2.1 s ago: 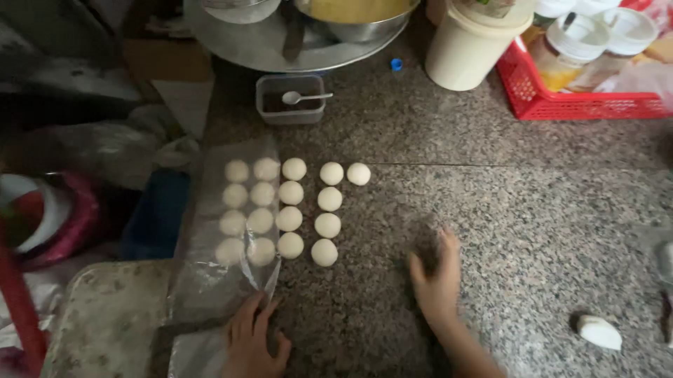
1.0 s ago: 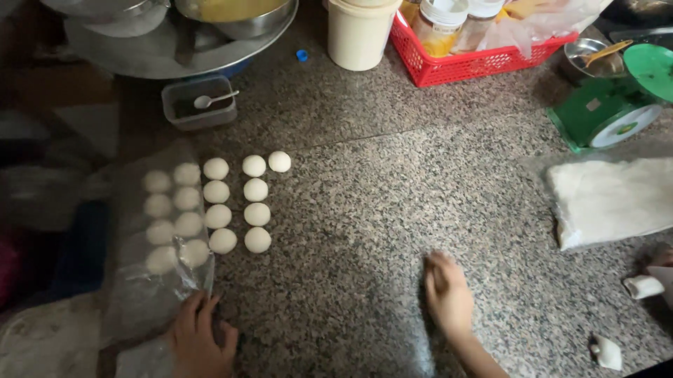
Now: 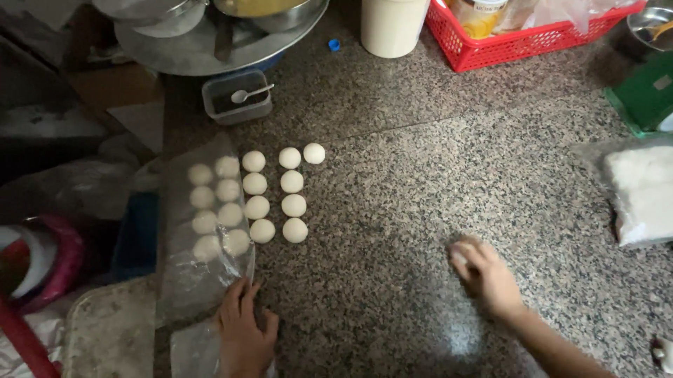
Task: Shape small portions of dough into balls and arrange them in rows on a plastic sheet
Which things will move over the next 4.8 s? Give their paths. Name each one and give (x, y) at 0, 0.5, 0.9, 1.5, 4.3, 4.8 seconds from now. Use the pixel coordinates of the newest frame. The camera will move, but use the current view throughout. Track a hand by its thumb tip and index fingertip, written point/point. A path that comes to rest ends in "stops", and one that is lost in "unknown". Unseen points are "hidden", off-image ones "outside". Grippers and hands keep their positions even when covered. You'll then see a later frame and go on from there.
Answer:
white dough ball: (460, 257) (456, 248) (424, 249) (400, 232) (320, 177) (320, 177)
white dough ball: hidden hidden hidden hidden (488, 252) (461, 227)
left hand: (267, 308)/(258, 285) (266, 307)/(259, 285) (269, 310)/(258, 284) (266, 309)/(259, 285) (239, 290)/(241, 277) (268, 304)/(259, 281)
right hand: (454, 259)/(449, 250) (454, 261)/(446, 233) (417, 254)/(415, 231) (398, 247)/(417, 216) (485, 238)/(477, 235) (448, 221)/(457, 200)

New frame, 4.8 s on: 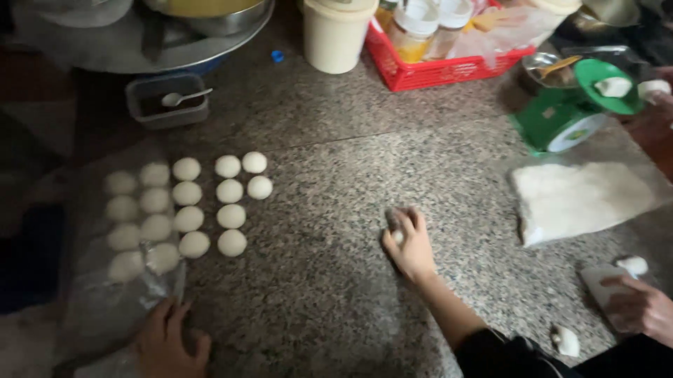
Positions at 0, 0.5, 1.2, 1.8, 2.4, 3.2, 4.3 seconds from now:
white dough ball: (397, 237) (373, 231) (330, 258) (260, 217) stops
white dough ball: (613, 87) (613, 87) (613, 87) (613, 87) (613, 87) hidden (385, 273)
right hand: (385, 232)/(393, 211) (352, 227)/(389, 202) (322, 277)/(334, 247) (262, 238)/(278, 199) (453, 250)/(486, 241) (391, 274)/(388, 255) (378, 281)/(374, 256)

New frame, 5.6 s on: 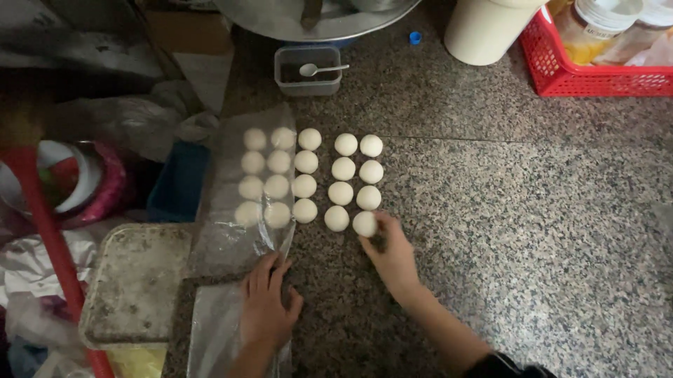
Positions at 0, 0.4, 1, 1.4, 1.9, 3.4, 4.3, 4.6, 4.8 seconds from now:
white dough ball: hidden hidden (593, 341) hidden hidden (488, 275) (439, 257) (430, 165) (401, 141)
right hand: (362, 240)/(374, 217) (405, 304)/(424, 273) (563, 341)/(616, 345) (532, 326)/(533, 309) (522, 320)/(521, 302) (478, 283)/(484, 257) (431, 271)/(450, 244) (423, 176)/(453, 150) (393, 151)/(417, 122)

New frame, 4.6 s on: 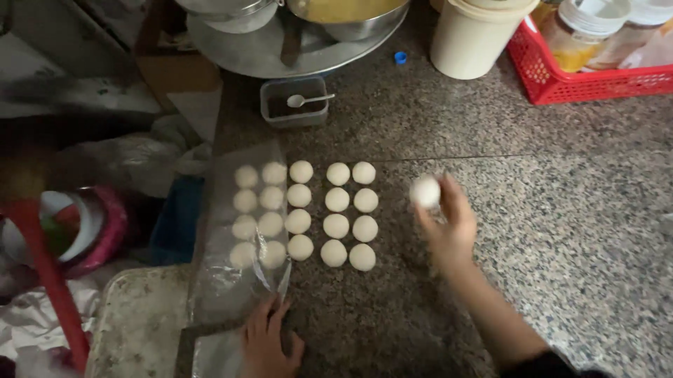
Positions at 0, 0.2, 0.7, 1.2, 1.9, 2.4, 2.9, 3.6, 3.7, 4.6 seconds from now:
white dough ball: (425, 192) (394, 166) (391, 175) stops
clear plastic sheet: (245, 231) (245, 231) (245, 231) (245, 231) (245, 231) (248, 228) (229, 233) (310, 240) (310, 240) (340, 220)
left hand: (296, 334)/(287, 302) (297, 332)/(288, 302) (294, 329)/(289, 299) (302, 328)/(294, 299) (297, 322)/(310, 330) (198, 298)/(179, 304) (163, 288)/(168, 307) (398, 354)/(407, 332) (339, 334)/(342, 314) (229, 259)/(239, 263)
right hand: (418, 205)/(446, 178) (387, 179)/(407, 148) (438, 336)/(444, 307) (447, 335)/(455, 310) (448, 339)/(451, 320) (446, 335)/(450, 318) (445, 338)/(448, 319) (439, 343)/(449, 317) (439, 338)/(454, 306) (447, 240)/(445, 228)

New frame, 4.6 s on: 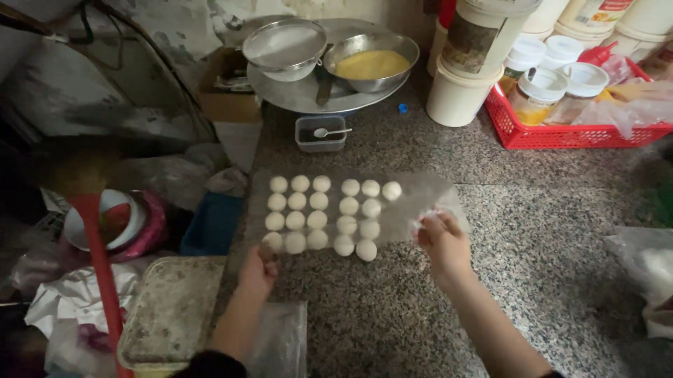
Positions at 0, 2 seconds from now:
clear plastic sheet: (352, 212) (324, 228)
left hand: (257, 247)/(265, 251) (195, 303)/(194, 297)
right hand: (429, 220)/(429, 215) (452, 316)/(449, 316)

